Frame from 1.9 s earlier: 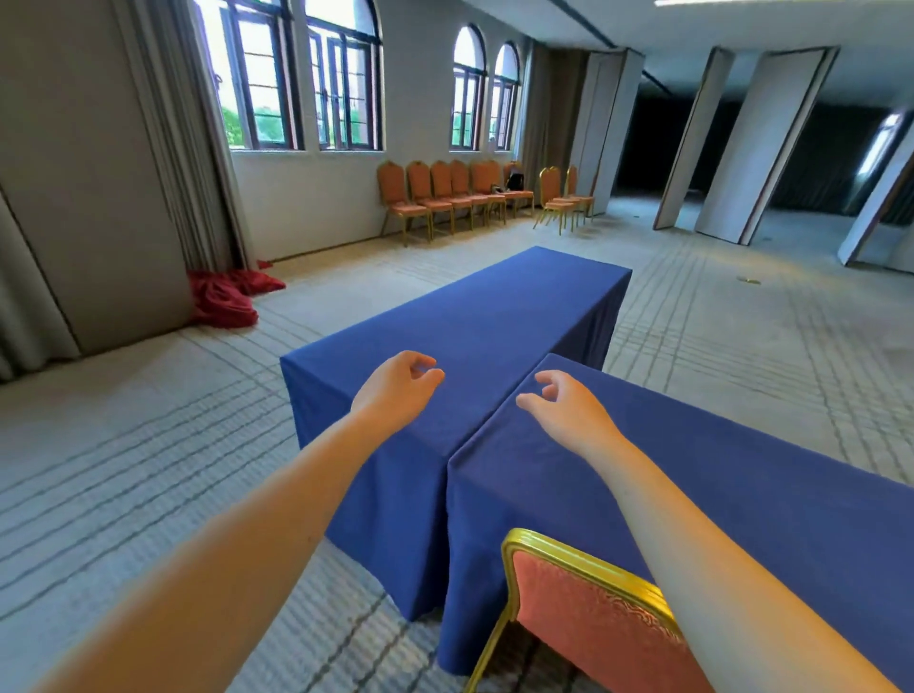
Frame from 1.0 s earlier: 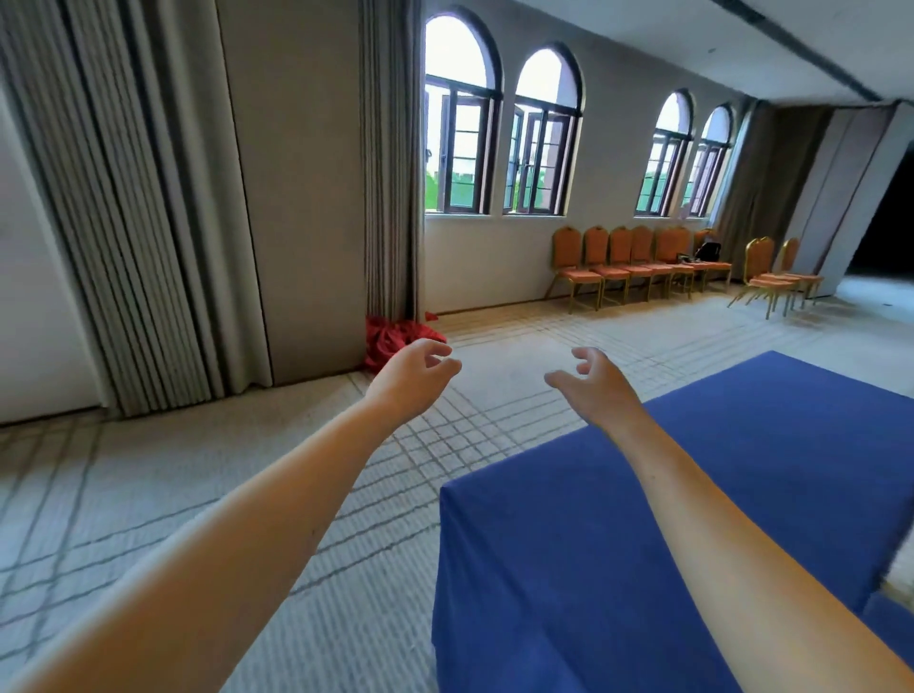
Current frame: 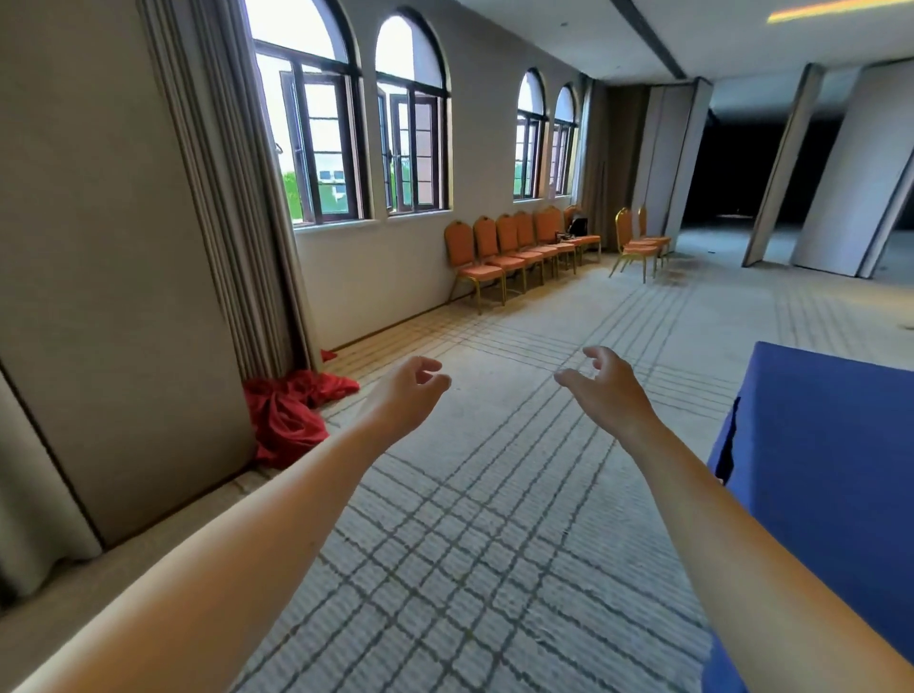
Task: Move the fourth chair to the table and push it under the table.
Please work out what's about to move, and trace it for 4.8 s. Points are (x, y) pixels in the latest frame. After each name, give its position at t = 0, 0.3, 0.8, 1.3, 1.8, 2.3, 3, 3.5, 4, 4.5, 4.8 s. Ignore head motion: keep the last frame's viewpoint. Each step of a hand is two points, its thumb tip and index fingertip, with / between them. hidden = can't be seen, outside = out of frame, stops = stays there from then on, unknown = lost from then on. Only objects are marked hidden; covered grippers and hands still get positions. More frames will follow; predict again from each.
left hand: (448, 374)/(441, 366) (440, 319)/(436, 316) (467, 265)/(466, 264) (511, 238)/(510, 238) (540, 226)/(538, 226) (566, 220)/(564, 221) (597, 213)/(595, 213) (610, 208)/(608, 208) (622, 202)/(620, 203) (634, 201)/(632, 202) (642, 204)/(641, 204)
right hand: (556, 367)/(581, 347) (513, 319)/(536, 307) (511, 266)/(531, 260) (550, 241)/(566, 237) (571, 230)/(583, 227) (594, 223)/(604, 220) (619, 215)/(627, 213) (628, 211)/(635, 210) (638, 204)/(645, 203) (648, 202)/(654, 201) (657, 204)/(662, 203)

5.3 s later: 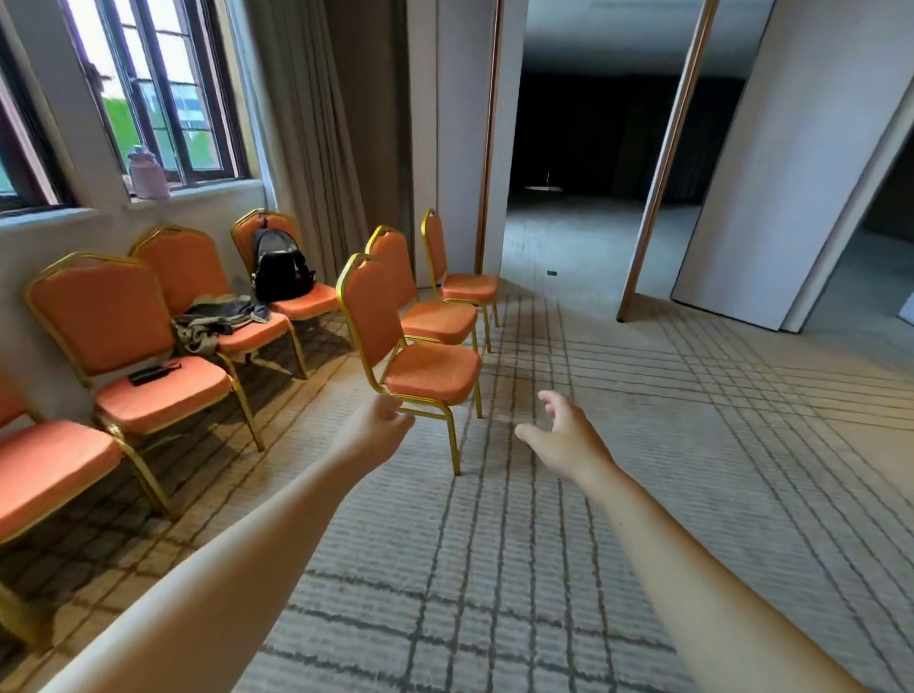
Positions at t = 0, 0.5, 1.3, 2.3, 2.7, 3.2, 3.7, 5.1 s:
left hand: (413, 410)/(403, 400) (442, 298)/(435, 298) (447, 269)/(439, 273) (419, 283)/(414, 291) (444, 303)/(443, 312) (457, 322)/(459, 333) (456, 354)/(461, 364) (458, 379)/(467, 387)
right hand: (515, 422)/(538, 389) (488, 310)/(500, 300) (473, 270)/(471, 266) (425, 275)/(413, 277) (437, 288)/(422, 292) (435, 306)/(421, 313) (415, 341)/(401, 347) (400, 368)/(394, 372)

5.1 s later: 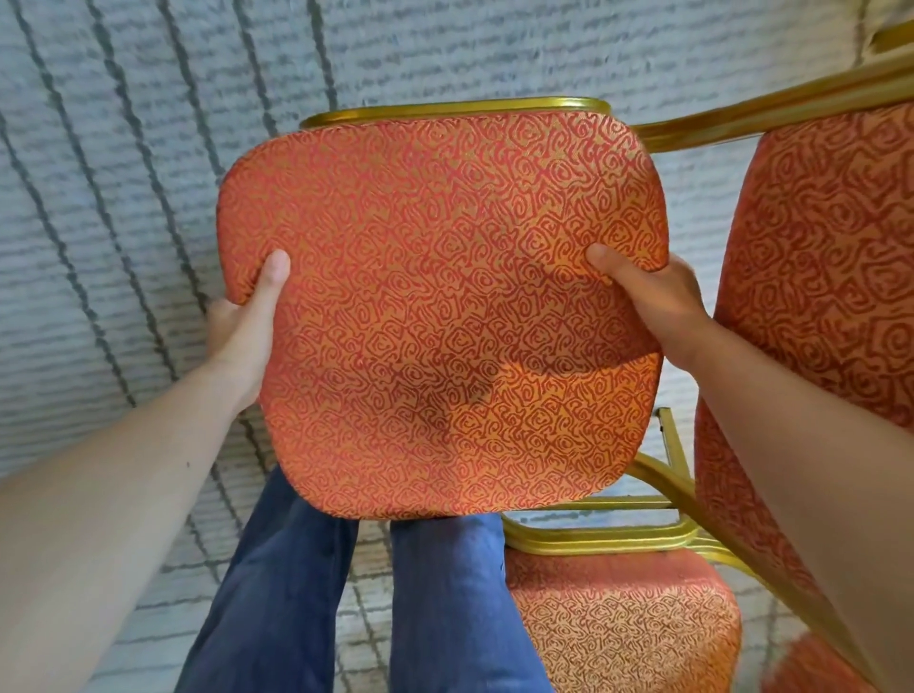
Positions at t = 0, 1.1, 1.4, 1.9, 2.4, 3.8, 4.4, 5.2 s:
orange banquet chair with gold frame: (464, 314) (202, 463) outside hidden hidden hidden hidden hidden

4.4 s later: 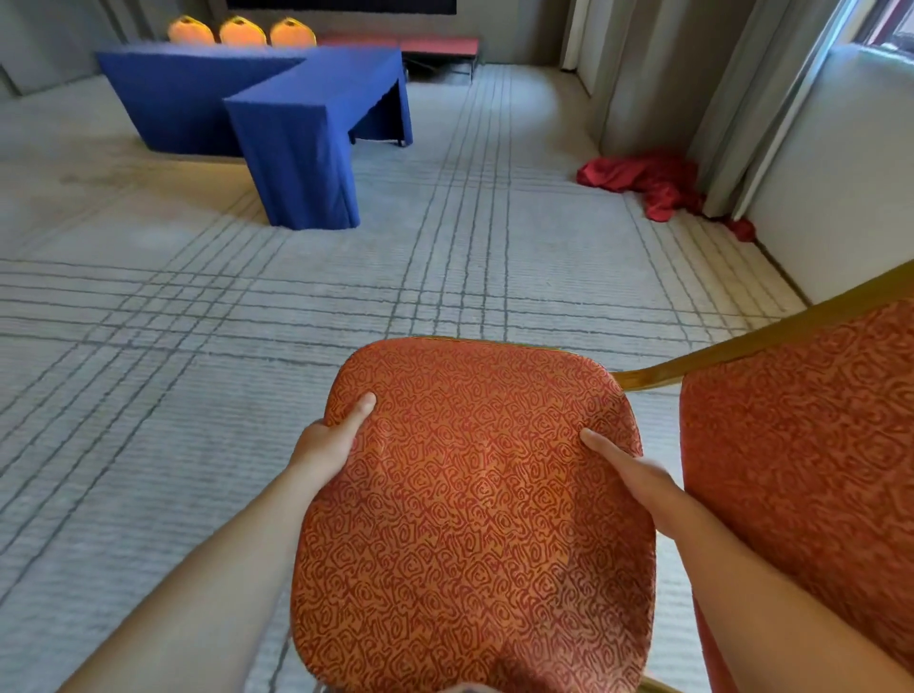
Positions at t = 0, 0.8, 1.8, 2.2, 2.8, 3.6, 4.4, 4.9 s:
orange banquet chair with gold frame: (486, 514) (439, 272) (429, 172) (421, 130) (428, 109) (419, 74) (423, 66) (418, 60)
left hand: (370, 393)/(356, 431) (381, 182)/(370, 215) (389, 112)/(382, 138) (384, 75)/(379, 99) (397, 62)/(391, 83) (394, 37)/(390, 52) (401, 32)/(396, 47) (398, 26)/(394, 40)
right hand: (582, 432)/(589, 457) (489, 205)/(504, 243) (458, 122)/(468, 153) (445, 81)/(457, 110) (450, 71)/(458, 90) (435, 40)/(442, 58) (437, 37)/(444, 55) (432, 36)/(439, 49)

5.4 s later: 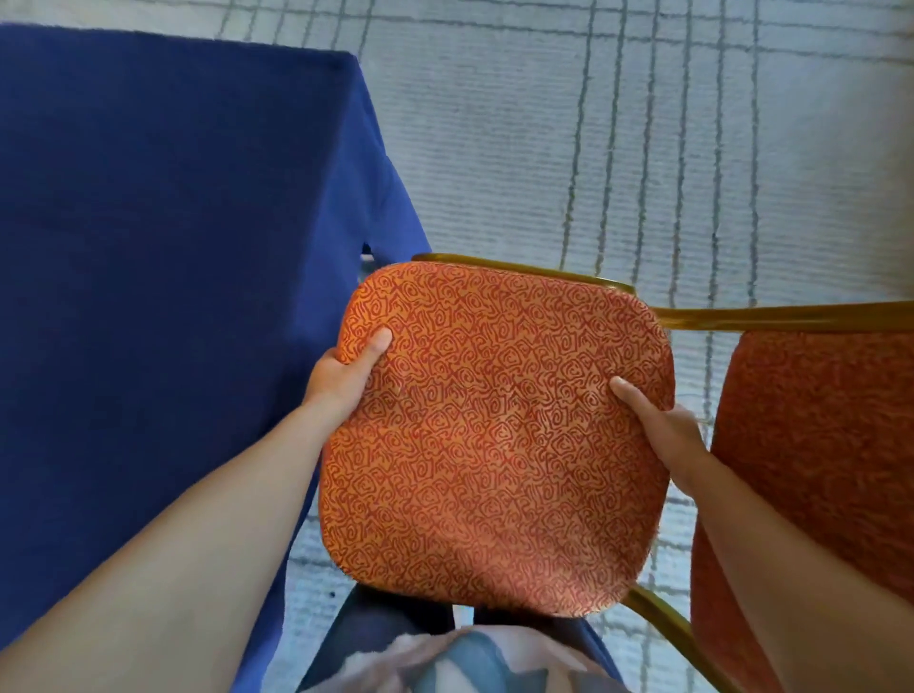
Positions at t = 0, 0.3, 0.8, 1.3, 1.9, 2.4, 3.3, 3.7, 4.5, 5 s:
orange banquet chair with gold frame: (503, 432) (504, 411) (486, 407) (483, 413) (493, 410) stops
left hand: (385, 330)/(368, 351) (410, 308)/(394, 340) (407, 330)/(399, 350) (409, 340)/(397, 361) (432, 362)/(405, 355) (444, 357)/(424, 348) (609, 570)/(594, 601) (738, 520)/(732, 522) (639, 448)/(631, 456) (634, 501)/(627, 507)
right hand: (611, 379)/(625, 394) (588, 349)/(607, 371) (548, 359)/(564, 373) (542, 375)/(555, 384) (541, 384)/(566, 374) (533, 363)/(554, 332) (778, 549)/(782, 445) (884, 499)/(864, 393) (706, 379)/(664, 344) (675, 374)/(639, 351)

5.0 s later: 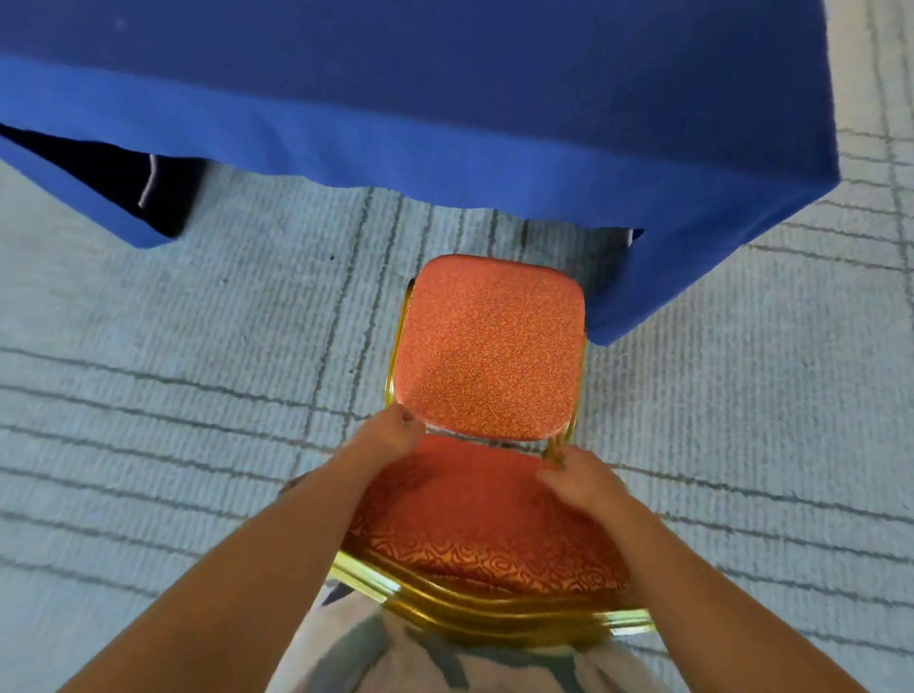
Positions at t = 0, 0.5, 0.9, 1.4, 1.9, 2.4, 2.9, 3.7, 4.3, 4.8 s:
orange banquet chair with gold frame: (488, 372) (487, 371) (482, 367) (479, 358) (501, 309) (515, 273) (522, 294) (519, 271) (502, 240) (502, 240)
left hand: (422, 422)/(414, 425) (394, 440)/(371, 440) (381, 426)/(349, 434) (375, 407)/(340, 422) (401, 355)/(363, 376) (448, 260)/(415, 286) (483, 193)/(446, 218) (476, 158)/(452, 167) (368, 98)/(360, 92) (10, 99)/(0, 100)
right hand: (533, 473)/(552, 455) (546, 476)/(558, 481) (536, 463)/(552, 482) (530, 447)/(543, 488) (560, 391)/(572, 433) (597, 287)/(607, 327) (614, 227)/(617, 249) (582, 181)/(592, 203) (455, 81)/(460, 63) (116, 48)/(119, 20)

